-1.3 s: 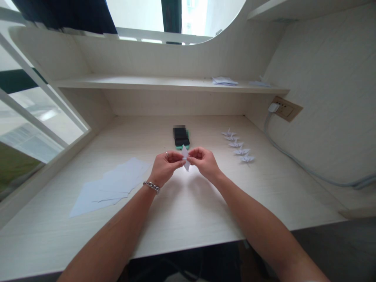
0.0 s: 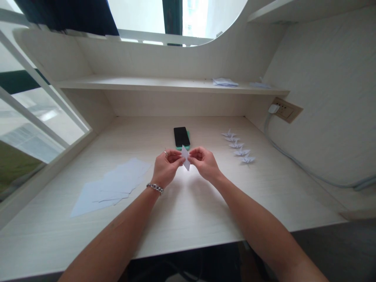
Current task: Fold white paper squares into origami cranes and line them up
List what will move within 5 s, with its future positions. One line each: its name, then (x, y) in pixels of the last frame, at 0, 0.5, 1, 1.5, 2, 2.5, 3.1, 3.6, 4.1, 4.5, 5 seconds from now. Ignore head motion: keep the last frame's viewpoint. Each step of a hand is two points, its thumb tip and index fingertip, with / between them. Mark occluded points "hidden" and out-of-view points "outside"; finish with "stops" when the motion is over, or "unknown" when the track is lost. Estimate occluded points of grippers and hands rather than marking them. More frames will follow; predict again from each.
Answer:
left hand: (187, 159)/(181, 155) (188, 159)/(180, 156) (187, 158)/(178, 155) (187, 158)/(181, 151) (186, 158)/(184, 157) stops
right hand: (187, 158)/(190, 155) (187, 158)/(190, 154) (186, 158)/(191, 152) (189, 154)/(192, 150) (187, 155)/(188, 156) (187, 161)/(186, 158) (189, 158)/(189, 158) (187, 158)/(188, 156) (185, 159)/(186, 160) stops

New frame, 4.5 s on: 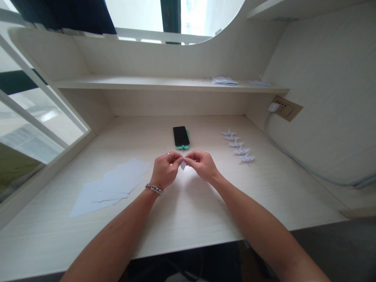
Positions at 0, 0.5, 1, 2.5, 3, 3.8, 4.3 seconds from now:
white origami paper crane: (183, 164) (184, 162) (183, 161) (185, 156) (186, 157) (185, 154) (184, 153)
right hand: (183, 160)/(184, 161) (184, 157)/(185, 159) (184, 159)/(186, 161) (187, 156)/(189, 151) (189, 153)/(191, 148) (185, 156)/(184, 154) (185, 155)/(183, 155)

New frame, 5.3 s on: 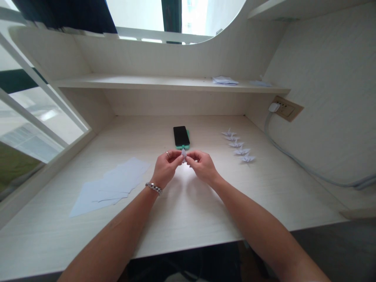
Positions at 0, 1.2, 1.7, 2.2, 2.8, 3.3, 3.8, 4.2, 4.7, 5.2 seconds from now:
white origami paper crane: (184, 156) (186, 160) (187, 163) (183, 159) (182, 157) (176, 157) stops
left hand: (186, 156)/(184, 155) (189, 160)/(185, 160) (189, 162)/(187, 163) (186, 156)/(183, 157) (182, 153)/(181, 156) (178, 152)/(176, 155) stops
right hand: (185, 157)/(184, 158) (185, 157)/(186, 157) (185, 158)/(187, 160) (184, 160)/(184, 160) (184, 157)/(184, 159) (185, 140)/(184, 138) (184, 133)/(182, 138) (186, 133)/(183, 137) (184, 133)/(183, 138) (187, 142)/(186, 144)

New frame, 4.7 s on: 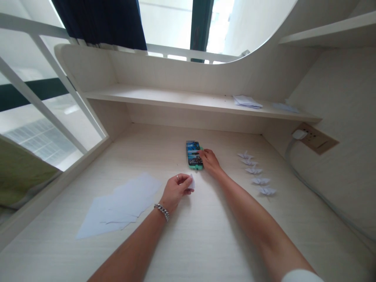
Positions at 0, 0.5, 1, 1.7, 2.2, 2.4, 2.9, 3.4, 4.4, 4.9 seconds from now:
white origami paper crane: (192, 183) (192, 181) (199, 186) (202, 189) (203, 189) (203, 189) (203, 192) (202, 194) (203, 189) (202, 187)
left hand: (195, 178)/(191, 181) (194, 177)/(192, 178) (201, 183)/(200, 181) (205, 186)/(202, 183) (207, 187)/(202, 186) (206, 187)/(202, 187) (208, 191)/(205, 191) (208, 192)/(201, 192) (208, 189)/(205, 187) (207, 186)/(202, 184)
right hand: (200, 151)/(197, 154) (205, 164)/(202, 164) (200, 187)/(200, 182) (204, 187)/(203, 184) (206, 189)/(205, 189) (206, 189)/(204, 185) (207, 190)/(204, 191) (207, 189)/(203, 190) (206, 187)/(201, 187) (205, 186)/(204, 187)

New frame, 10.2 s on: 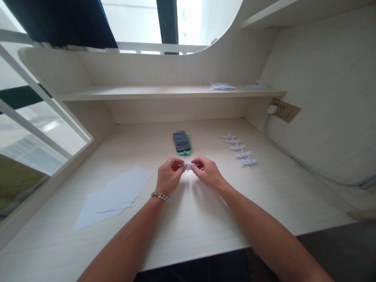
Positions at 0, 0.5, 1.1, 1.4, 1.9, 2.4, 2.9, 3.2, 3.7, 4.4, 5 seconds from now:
left hand: (188, 166)/(184, 164) (190, 167)/(186, 165) (187, 165)/(185, 167) (186, 166)/(183, 175) (187, 168)/(185, 177) (189, 170)/(185, 178) (189, 163)/(188, 170) (188, 163)/(188, 168) (187, 162)/(187, 168) (187, 164)/(186, 170) (187, 165)/(186, 172)
right hand: (192, 166)/(191, 165) (192, 168)/(193, 174) (192, 167)/(193, 173) (192, 168)/(193, 173) (191, 170)/(192, 175) (190, 172)/(192, 178) (192, 165)/(191, 170) stops

